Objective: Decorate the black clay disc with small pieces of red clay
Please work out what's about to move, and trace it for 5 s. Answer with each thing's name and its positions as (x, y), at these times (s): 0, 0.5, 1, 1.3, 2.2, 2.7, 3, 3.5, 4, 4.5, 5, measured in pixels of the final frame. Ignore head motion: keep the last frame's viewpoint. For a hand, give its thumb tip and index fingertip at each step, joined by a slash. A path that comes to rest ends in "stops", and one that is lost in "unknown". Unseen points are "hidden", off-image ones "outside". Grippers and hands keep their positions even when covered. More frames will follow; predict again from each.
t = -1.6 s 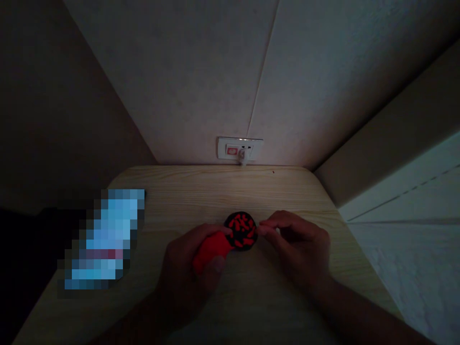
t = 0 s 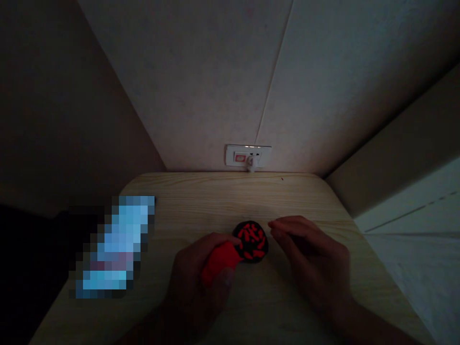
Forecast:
small red clay piece: (271, 225) (272, 242) (270, 244) (269, 232) (273, 242) (268, 240) (265, 238) (263, 239) (258, 243) stops
right hand: (274, 232)/(270, 226) (265, 242)/(274, 247) (263, 243)/(274, 247) (270, 238)/(265, 232) (273, 234)/(273, 245) (272, 237)/(265, 246) (266, 241)/(269, 244) (264, 245)/(265, 243) (261, 247)/(257, 244) stops

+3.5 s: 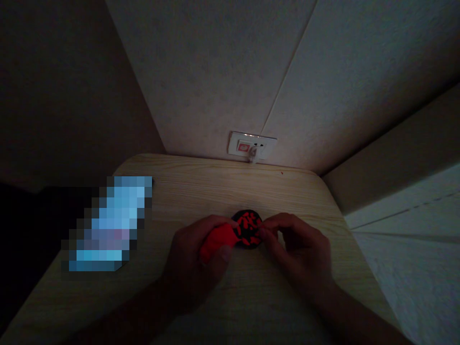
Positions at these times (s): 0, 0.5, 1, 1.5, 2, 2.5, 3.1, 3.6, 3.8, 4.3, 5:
red clay lump: (218, 241) (218, 241) (219, 241) (218, 242) (220, 242) (219, 242) (222, 246) (235, 252) (235, 254) (234, 258) (219, 238)
small red clay piece: hidden hidden hidden hidden hidden hidden hidden hidden hidden (252, 250) (260, 261)
left hand: (229, 241)/(236, 229) (230, 241)/(237, 229) (230, 241)/(236, 228) (231, 242)/(237, 229) (231, 243)/(237, 230) (231, 242)/(237, 229) (233, 249)/(239, 230) (241, 262)/(247, 239) (243, 259)/(248, 238) (244, 266)/(249, 241) (226, 238)/(227, 223)
right hand: (262, 233)/(263, 231) (258, 234)/(255, 232) (257, 236)/(254, 233) (257, 235)/(253, 233) (258, 234)/(256, 235) (258, 234)/(255, 235) (266, 236)/(263, 231) (255, 255)/(250, 247) (255, 256)/(250, 252) (254, 259)/(251, 255) (269, 262)/(269, 265)

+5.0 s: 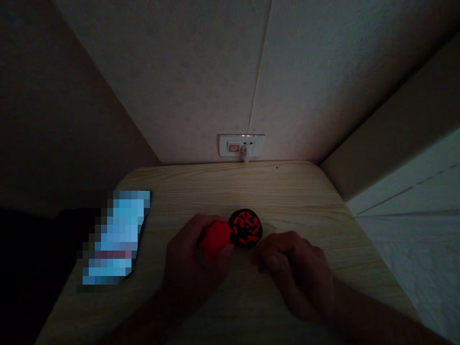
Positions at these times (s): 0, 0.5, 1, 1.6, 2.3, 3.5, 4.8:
small red clay piece: (256, 259) (251, 258) (250, 251) (261, 239) (254, 245) hidden hidden
right hand: (266, 259)/(264, 261) (254, 260)/(254, 262) (259, 254)/(248, 253) (268, 244)/(261, 239) (257, 251)/(259, 253) (261, 256)/(249, 259) (267, 259)/(270, 272)

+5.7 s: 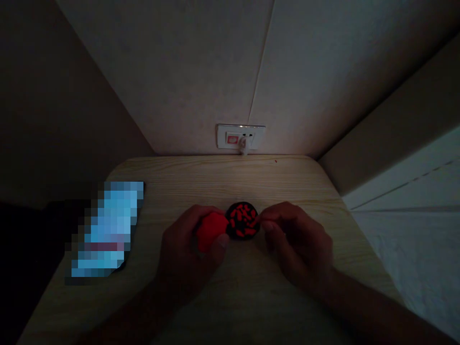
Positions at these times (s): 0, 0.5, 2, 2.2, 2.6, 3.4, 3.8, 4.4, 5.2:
small red clay piece: (262, 219) (265, 220) (261, 219) (261, 217) (255, 223) (259, 219) (254, 220) (242, 223) (241, 224)
left hand: (219, 230)/(220, 218) (220, 231)/(222, 218) (221, 232)/(220, 218) (221, 231)/(221, 219) (220, 231)/(221, 218) (225, 235)/(225, 219) (227, 235)/(225, 219) (230, 236)/(228, 221) (230, 237)/(228, 223)
right hand: (265, 226)/(262, 224) (271, 218)/(265, 225) (260, 225)/(258, 223) (261, 223)/(257, 222) (257, 228)/(259, 225) (264, 222)/(257, 224) (257, 227)/(253, 223) (247, 225)/(243, 224) (247, 227)/(244, 227)

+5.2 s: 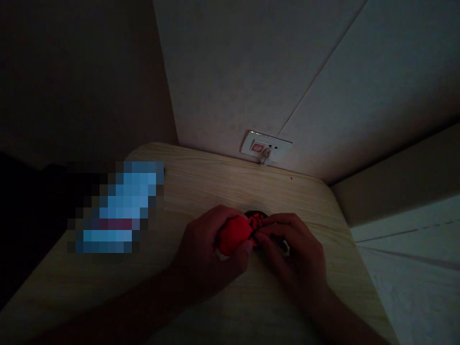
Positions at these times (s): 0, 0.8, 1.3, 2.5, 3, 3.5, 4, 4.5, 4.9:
right hand: (261, 236)/(259, 235) (266, 244)/(256, 233) stops

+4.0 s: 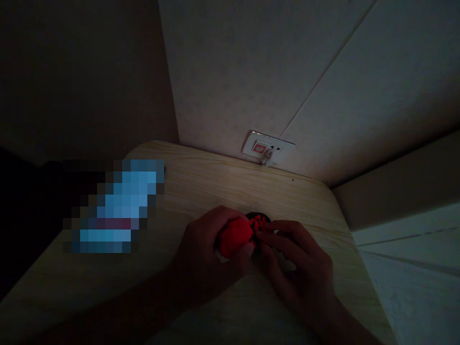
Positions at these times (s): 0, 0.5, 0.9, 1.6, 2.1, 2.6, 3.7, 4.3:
red clay lump: (235, 236) (235, 236) (235, 236) (240, 251) (247, 312) hidden outside (233, 256)
left hand: (247, 244)/(248, 229) (247, 243)/(248, 229) (247, 243)/(248, 229) (253, 262)/(256, 240) (266, 319)/(264, 307) unknown
right hand: (266, 249)/(258, 238) (266, 249)/(258, 238) (267, 248)/(258, 237) (268, 261)/(265, 246) (288, 293)/(276, 313) (112, 228)/(131, 280) (82, 183)/(136, 251) (257, 260)/(250, 245)

